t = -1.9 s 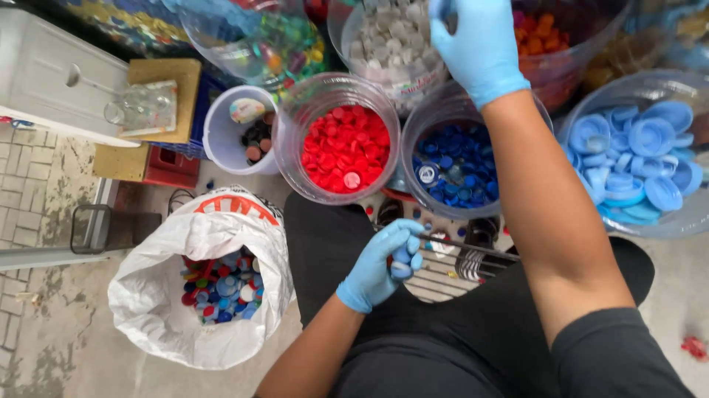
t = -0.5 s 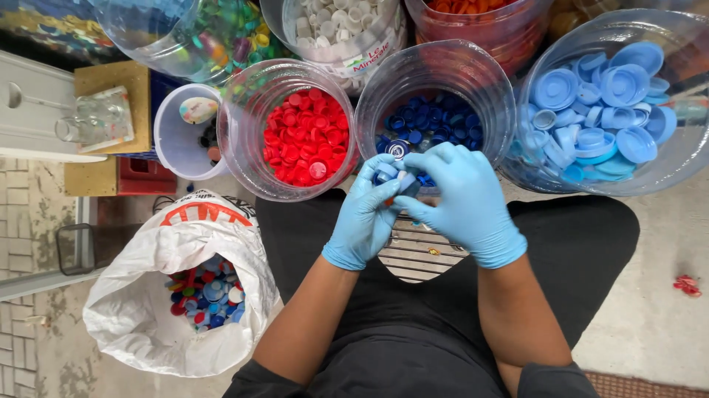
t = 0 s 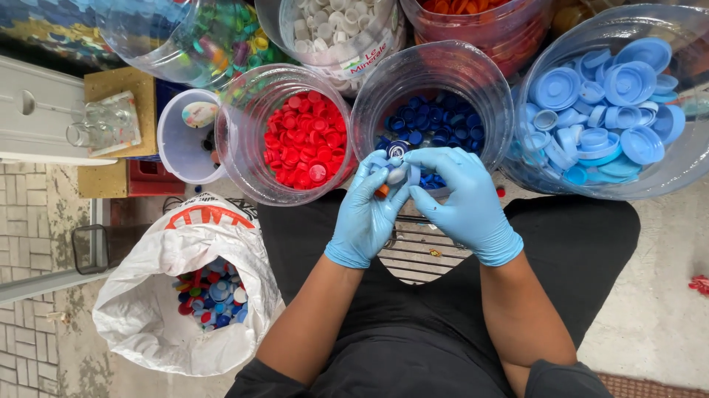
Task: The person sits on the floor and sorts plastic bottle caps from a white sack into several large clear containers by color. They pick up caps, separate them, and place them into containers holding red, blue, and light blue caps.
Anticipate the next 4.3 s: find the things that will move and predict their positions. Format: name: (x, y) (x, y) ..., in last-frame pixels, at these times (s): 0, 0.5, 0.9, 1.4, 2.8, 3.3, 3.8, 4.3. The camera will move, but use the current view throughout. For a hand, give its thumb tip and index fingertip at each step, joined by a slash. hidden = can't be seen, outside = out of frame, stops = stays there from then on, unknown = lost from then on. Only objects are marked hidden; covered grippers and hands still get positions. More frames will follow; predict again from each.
orange bottle cap: (382, 191) (380, 196) (382, 196) (384, 196) (330, 230) (340, 226) (359, 229) (366, 225)
light blue bottle cap: (411, 176) (558, 127) hidden hidden hidden hidden hidden hidden
light blue bottle cap: hidden hidden hidden hidden hidden (348, 201) (381, 200) (584, 128)
dark blue bottle cap: hidden hidden hidden hidden (335, 215) (345, 212) (370, 215) (375, 210)
left hand: (386, 170)/(383, 150) (385, 173)/(383, 154) (382, 168)/(387, 157) (385, 164)/(386, 150) (324, 203)/(337, 186) (339, 193)/(349, 169) (368, 196)/(377, 166) (378, 195)/(391, 180)
right hand: (406, 187)/(404, 155) (571, 140)/(553, 121) (625, 142)/(601, 92) (401, 188)/(406, 159) unknown

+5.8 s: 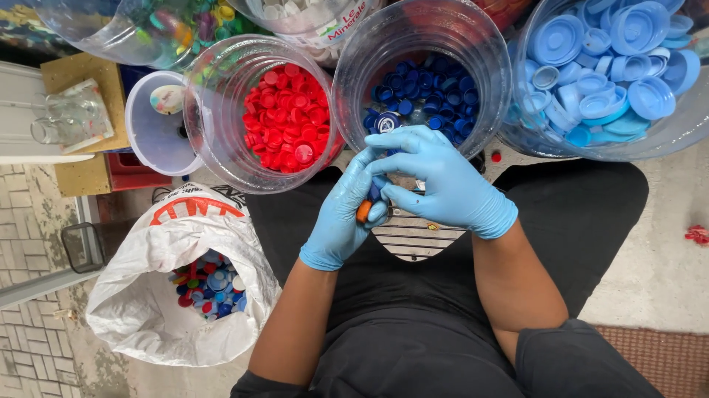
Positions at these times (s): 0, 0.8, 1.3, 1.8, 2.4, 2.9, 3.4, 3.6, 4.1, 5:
orange bottle cap: (364, 210) (368, 213) (370, 202) (372, 210) (363, 210) (370, 210) (379, 191) (382, 184) (376, 174) hidden
dark blue bottle cap: (373, 193) (380, 196) (377, 175) (384, 176) (433, 105) hidden hidden hidden hidden hidden
dark blue bottle cap: hidden hidden hidden (369, 181) (365, 182) (374, 183) (447, 110) hidden hidden hidden
left hand: (370, 168)/(381, 142) (370, 173)/(395, 170) (376, 182)/(385, 156) (385, 177)/(389, 148) (349, 169)/(391, 179) (361, 170)/(379, 202) (386, 209)/(393, 157) (396, 201)/(393, 157) (378, 166)/(374, 138) (195, 265)/(208, 269)
right hand: (383, 188)/(368, 171) (592, 95)/(588, 68) (665, 103)/(623, 21) (387, 189)/(378, 131) (432, 121)/(457, 70) (374, 196)/(357, 161) (436, 120)/(448, 88) (425, 124)/(440, 72) (374, 198)/(369, 160) outside

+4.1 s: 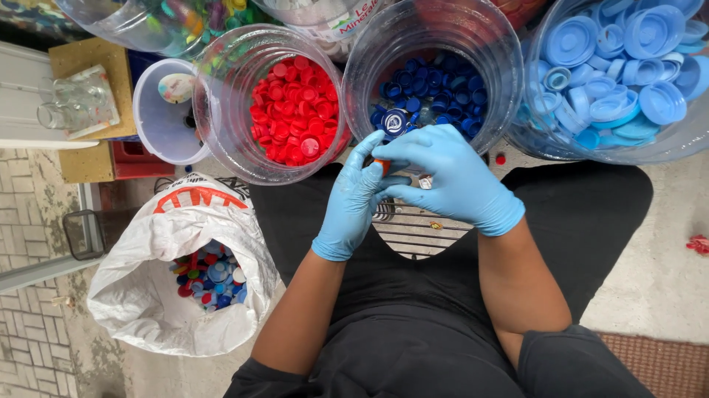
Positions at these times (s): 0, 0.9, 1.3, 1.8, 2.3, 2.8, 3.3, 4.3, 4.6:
handful of mixed bottle caps: hidden hidden hidden hidden (196, 281) (192, 289) (187, 290) (373, 208) (363, 203)
turquoise bottle cap: hidden hidden hidden hidden (208, 266) (203, 273) (204, 269) (700, 100) (556, 104)
left hand: (384, 160)/(381, 132) (197, 255)/(210, 259) (265, 241)/(244, 233) (240, 253)/(239, 249) (210, 271)/(201, 276) (206, 279)/(196, 283) (208, 278)/(198, 281) (399, 211)/(391, 212) (389, 206)/(381, 208)
right hand: (380, 191)/(376, 152) outside (363, 226)/(344, 199) (385, 259)/(369, 231) (402, 250)/(385, 223) (398, 249)/(380, 225) (380, 254)/(366, 233) (693, 115)/outside (557, 149)/(544, 131)

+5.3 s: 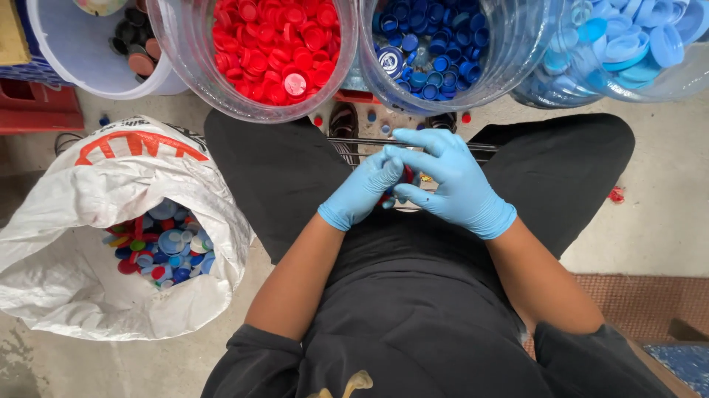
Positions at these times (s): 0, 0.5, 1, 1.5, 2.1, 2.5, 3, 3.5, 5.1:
handful of mixed bottle caps: (401, 177) (392, 179) (388, 173) (390, 164) (393, 173) (396, 175) stops
orange bottle cap: hidden (393, 169) (390, 161) (388, 155) (394, 152) (399, 151) (406, 148) (482, 75) hidden
left hand: (402, 155)/(416, 160) (396, 136)/(414, 155) (399, 146)/(399, 159) (393, 125)/(405, 147) (391, 128)/(409, 154) (397, 130)/(412, 162) (395, 125)/(421, 163) (397, 127)/(419, 168) (404, 136)/(414, 174)
right hand: (393, 181)/(390, 150) (399, 176)/(400, 146) outside unknown

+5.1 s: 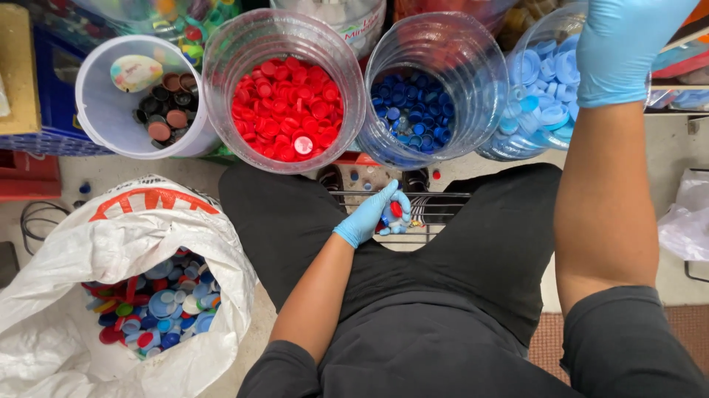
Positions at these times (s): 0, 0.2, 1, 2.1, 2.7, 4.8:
handful of mixed bottle caps: (392, 216) (391, 213) (384, 204) (380, 196) (384, 198) (390, 188)
light blue bottle cap: hidden hidden (381, 199) (463, 116) (406, 110) (406, 110)
red bottle cap: (395, 209) (397, 207) (384, 191) (376, 178) (380, 183) (384, 184)
left hand: (398, 179)/(409, 210) (401, 178)/(409, 209) (388, 174)/(394, 186) (389, 181)/(385, 182) (392, 182)/(393, 180) (395, 176)/(402, 185)

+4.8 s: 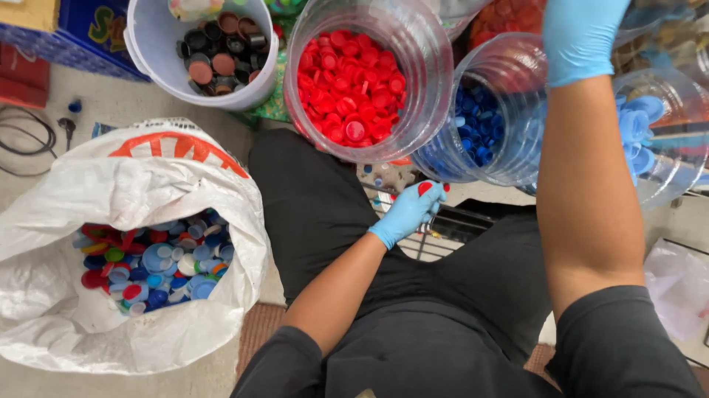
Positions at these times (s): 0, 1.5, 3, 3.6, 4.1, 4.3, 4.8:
handful of mixed bottle caps: (430, 195) (421, 201) (417, 218) (416, 209) (418, 204) (417, 210) (418, 217)
light blue bottle cap: hidden (424, 197) (673, 151) hidden hidden hidden hidden
dark blue bottle cap: hidden hidden (420, 219) (435, 211) (526, 181) (571, 149) hidden
left hand: (438, 184)/(443, 195) (429, 205)/(435, 196) (427, 209)/(441, 202) (435, 202)/(433, 190) (422, 198)/(434, 179) (427, 187)/(438, 178) (440, 196)/(449, 191)
right hand: (487, 23)/(484, 7) (445, 117)/(455, 102) (669, 172)/(706, 153) (442, 215)/(453, 186) (508, 181)/(528, 159) (547, 155)/(600, 131) (449, 212)/(456, 187)

